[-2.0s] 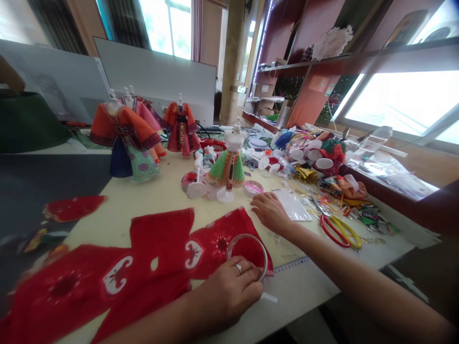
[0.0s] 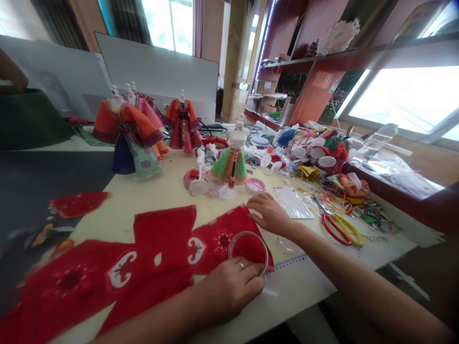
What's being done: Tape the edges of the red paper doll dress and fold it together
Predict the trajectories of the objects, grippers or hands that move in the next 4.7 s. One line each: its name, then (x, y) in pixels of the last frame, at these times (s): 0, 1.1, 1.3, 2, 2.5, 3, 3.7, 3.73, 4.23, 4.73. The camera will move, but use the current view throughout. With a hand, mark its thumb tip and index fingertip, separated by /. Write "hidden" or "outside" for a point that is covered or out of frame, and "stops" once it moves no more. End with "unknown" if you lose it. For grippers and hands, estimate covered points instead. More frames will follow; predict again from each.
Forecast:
red paper doll dress: (158, 263) (158, 263) (158, 263) (173, 277) (172, 277) (176, 279) (153, 264) (153, 264) (151, 267) (157, 256)
white tape roll: (248, 255) (249, 254) (244, 241) (214, 201) (202, 200) (154, 234) (128, 228) (127, 229) (120, 174) (223, 207)
left hand: (259, 284)/(260, 286) (256, 280)/(263, 286) (251, 275)/(260, 280) (228, 219)/(222, 218) (214, 212)/(210, 213) (171, 240)/(176, 241) (136, 244)/(149, 241) (136, 243)/(148, 240) (128, 194)/(131, 197) (226, 214)/(219, 222)
right hand: (249, 216)/(245, 213) (286, 272)/(278, 275) (286, 266)/(277, 269) (232, 299)/(220, 282) (209, 315)/(205, 326) (242, 287)/(222, 275) (240, 252)/(227, 247) (240, 252)/(227, 247) (242, 233)/(230, 230) (238, 205)/(238, 208)

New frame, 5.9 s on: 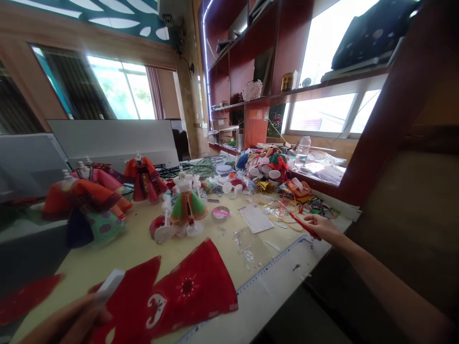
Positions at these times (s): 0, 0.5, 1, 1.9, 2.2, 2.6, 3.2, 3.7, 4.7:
scissors with red and yellow handles: (303, 222) (283, 258) (277, 295) outside outside outside outside stops
right hand: (300, 223)/(301, 221) (282, 257)/(260, 263) unknown

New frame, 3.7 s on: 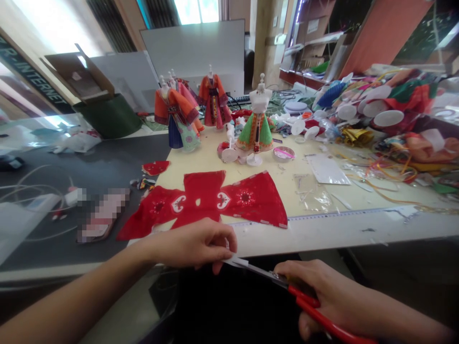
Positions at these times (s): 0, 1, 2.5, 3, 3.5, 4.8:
scissors with red and yellow handles: (291, 289) (294, 289) (284, 257) (287, 258) (304, 240) (285, 250)
left hand: (232, 255)/(234, 260) (233, 257)/(237, 260) (254, 216)/(248, 224) (253, 216)/(249, 223) (236, 217)/(232, 222) (248, 222)/(249, 229)
right hand: (303, 342)/(276, 282) (297, 301)/(279, 286) (278, 294)/(276, 256) (280, 282)/(278, 249) (297, 256)/(298, 229) (284, 256)/(277, 238)

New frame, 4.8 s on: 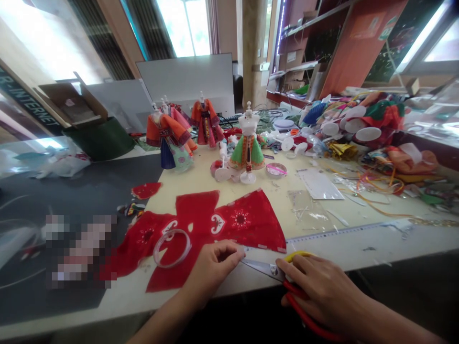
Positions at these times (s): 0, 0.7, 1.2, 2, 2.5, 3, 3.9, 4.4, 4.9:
scissors with red and yellow handles: (287, 280) (315, 271) (348, 248) (390, 218) stops
left hand: (245, 252)/(246, 258) (236, 239)/(237, 242) (236, 228)/(246, 226) (253, 244)/(258, 243) (247, 229)/(251, 229) (258, 208)/(263, 204) (257, 206)/(261, 201) (257, 207)/(260, 202) (261, 206)/(260, 200)
right hand: (287, 289)/(277, 267) (322, 282)/(305, 255) unknown

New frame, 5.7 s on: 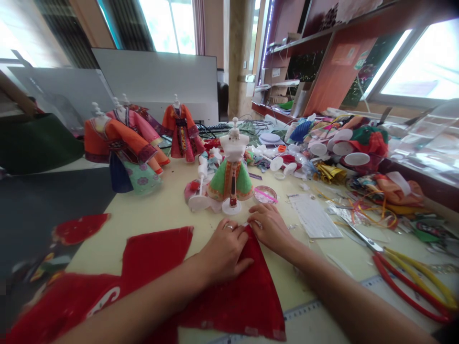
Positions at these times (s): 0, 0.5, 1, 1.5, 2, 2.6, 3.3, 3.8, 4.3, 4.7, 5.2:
left hand: (252, 259)/(247, 241) (253, 260)/(249, 239) (252, 260)/(248, 238) (252, 260)/(249, 239) (251, 256)/(248, 240) (252, 259)/(248, 239) (236, 237)/(236, 224) (228, 248)/(231, 244) (232, 255)/(236, 250) (232, 250)/(235, 232) (238, 259)/(240, 230)
right hand: (254, 221)/(247, 224) (258, 219)/(250, 221) (256, 224)/(248, 226) (257, 225)/(248, 225) (255, 228)/(244, 227) (257, 226)/(246, 226) (254, 229)/(246, 228) (255, 220)/(247, 220) (255, 217)/(249, 220) (247, 231)/(242, 234) (247, 236)/(243, 238)

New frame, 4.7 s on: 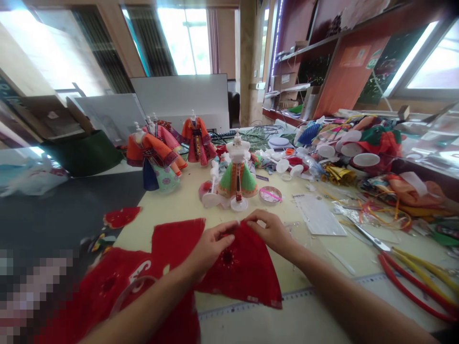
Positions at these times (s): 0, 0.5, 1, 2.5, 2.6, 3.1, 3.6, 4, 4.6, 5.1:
left hand: (236, 235)/(240, 223) (240, 243)/(243, 221) (239, 245)/(242, 222) (233, 253)/(235, 247) (234, 254)/(235, 247) (242, 262)/(237, 244) (242, 261)/(237, 242) (243, 260)/(236, 240) (242, 260)/(236, 240) (240, 259)/(237, 238)
right hand: (249, 222)/(245, 225) (247, 223)/(245, 226) (249, 223)/(251, 225) (243, 222)/(242, 227) (243, 222)/(242, 227) (243, 222)/(242, 227) (241, 221)/(243, 224) (238, 222)/(240, 217) (239, 218)/(240, 212) (247, 223)/(239, 222)

